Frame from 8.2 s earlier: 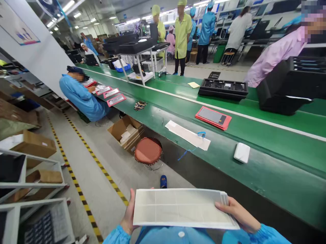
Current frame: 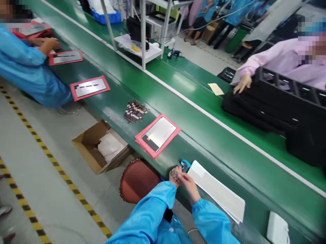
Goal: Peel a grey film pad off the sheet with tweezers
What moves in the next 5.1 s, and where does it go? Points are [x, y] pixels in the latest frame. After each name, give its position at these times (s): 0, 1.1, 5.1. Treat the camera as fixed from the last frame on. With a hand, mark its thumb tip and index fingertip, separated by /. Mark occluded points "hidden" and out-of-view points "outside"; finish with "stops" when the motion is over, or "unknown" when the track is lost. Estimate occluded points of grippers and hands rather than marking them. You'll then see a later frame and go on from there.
black tweezers: hidden [194, 195] [185, 163]
right hand: [175, 170]/[174, 172] [191, 216]/[182, 218] [181, 156]/[180, 158]

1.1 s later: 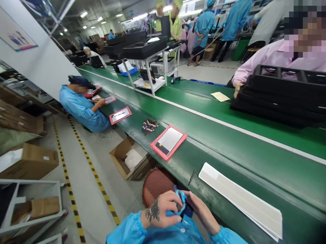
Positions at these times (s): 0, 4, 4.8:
display panel stack in red bubble wrap: [169, 142] [169, 142] [174, 149]
black tweezers: [192, 178] [193, 164] [186, 158]
right hand: [188, 192]/[183, 197] [188, 158]/[190, 161] [178, 153]/[179, 155]

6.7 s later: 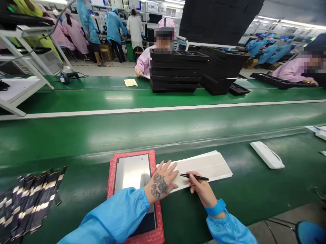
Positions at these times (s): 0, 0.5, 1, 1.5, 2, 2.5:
stack of white sheets with grey film pads: [196, 171] [194, 167] [193, 167] [193, 167] [193, 172] [179, 181]
black tweezers: [195, 177] [196, 179] [197, 184] [195, 180] [207, 229] [177, 221]
grey film pad: hidden hidden [177, 182] [177, 182] [165, 209] [143, 218]
left hand: [177, 187]/[178, 172] [179, 189]/[180, 172] [178, 189]/[180, 173] [176, 179]/[179, 172] [170, 167]/[178, 171] [123, 212]/[119, 224]
right hand: [189, 173]/[185, 175] [189, 176]/[190, 177] [189, 180]/[190, 183] [188, 177]/[189, 180] [189, 222]/[190, 221] [166, 221]/[168, 218]

